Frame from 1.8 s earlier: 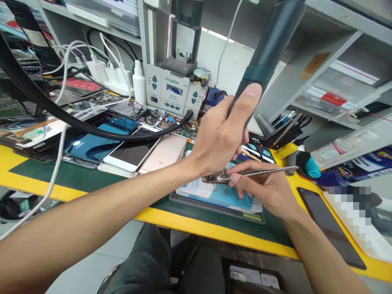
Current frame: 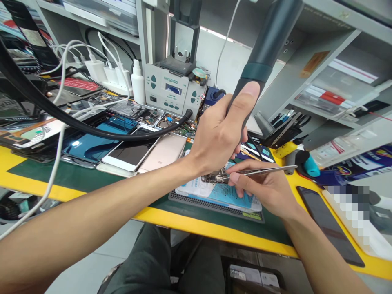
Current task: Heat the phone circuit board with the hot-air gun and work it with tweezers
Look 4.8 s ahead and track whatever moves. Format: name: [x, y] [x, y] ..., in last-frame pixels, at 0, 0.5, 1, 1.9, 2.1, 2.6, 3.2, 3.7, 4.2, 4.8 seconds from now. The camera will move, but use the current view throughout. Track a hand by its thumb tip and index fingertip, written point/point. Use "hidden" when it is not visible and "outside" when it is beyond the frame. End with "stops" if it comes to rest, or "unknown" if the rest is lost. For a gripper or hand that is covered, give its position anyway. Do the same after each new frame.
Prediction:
left hand: [265, 73]/[247, 127] [258, 81]/[249, 126] [258, 80]/[252, 125] [269, 74]/[249, 129] [267, 77]/[249, 128] [262, 86]/[251, 127] [262, 85]/[251, 127] [263, 86]/[251, 128] [264, 85]/[253, 127] [261, 87]/[249, 130]

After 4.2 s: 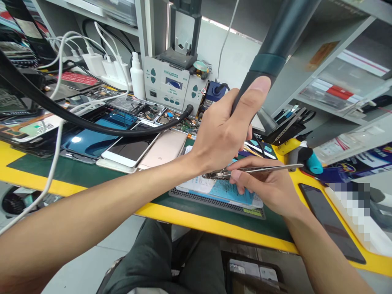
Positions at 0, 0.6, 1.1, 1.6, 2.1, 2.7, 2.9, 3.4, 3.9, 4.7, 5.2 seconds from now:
left hand: [270, 74]/[257, 121] [267, 78]/[252, 124] [267, 78]/[255, 123] [268, 79]/[254, 123] [268, 77]/[255, 124] [274, 68]/[260, 123] [273, 65]/[259, 123] [275, 66]/[256, 122] [268, 75]/[256, 123] stops

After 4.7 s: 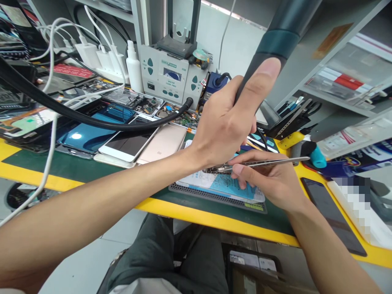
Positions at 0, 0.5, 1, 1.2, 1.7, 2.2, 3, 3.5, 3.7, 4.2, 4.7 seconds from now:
black hot-air gun with teal ring: [277, 45] [277, 45] [275, 24] [253, 24] [245, 52] [257, 62] [264, 74] [261, 36] [243, 44] [245, 38] [238, 38]
metal tweezers: [264, 163] [264, 163] [268, 160] [268, 155] [253, 156] [244, 155] [246, 152] [246, 150] [255, 150] [256, 149] [255, 154]
left hand: [275, 58]/[260, 114] [275, 59]/[261, 113] [278, 19]/[264, 97] [253, 21]/[251, 88] [255, 48]/[246, 98] [274, 46]/[248, 104] [285, 39]/[252, 115] [277, 12]/[251, 101] [244, 26]/[246, 99] [244, 23]/[248, 98] [239, 17]/[245, 96]
right hand: [229, 167]/[230, 167] [230, 167]/[231, 168] [233, 165]/[232, 167] [237, 157]/[233, 160] [228, 161]/[225, 161] [225, 161]/[224, 161] [225, 158]/[222, 159] [230, 157]/[227, 158] [233, 154]/[232, 160] [236, 154]/[233, 158] [232, 160]/[227, 165]

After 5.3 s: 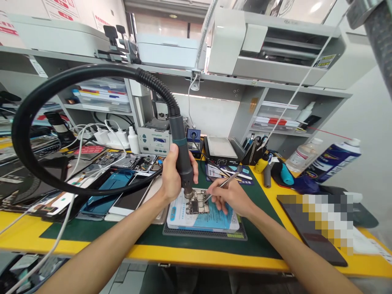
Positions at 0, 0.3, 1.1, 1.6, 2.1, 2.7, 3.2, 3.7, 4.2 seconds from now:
right hand: [208, 192]/[209, 196] [206, 193]/[209, 196] [202, 189]/[210, 202] [205, 195]/[208, 202] [206, 197]/[204, 202] [204, 190]/[205, 201] [204, 193]/[202, 201] [207, 194]/[204, 199] [209, 193]/[207, 202]

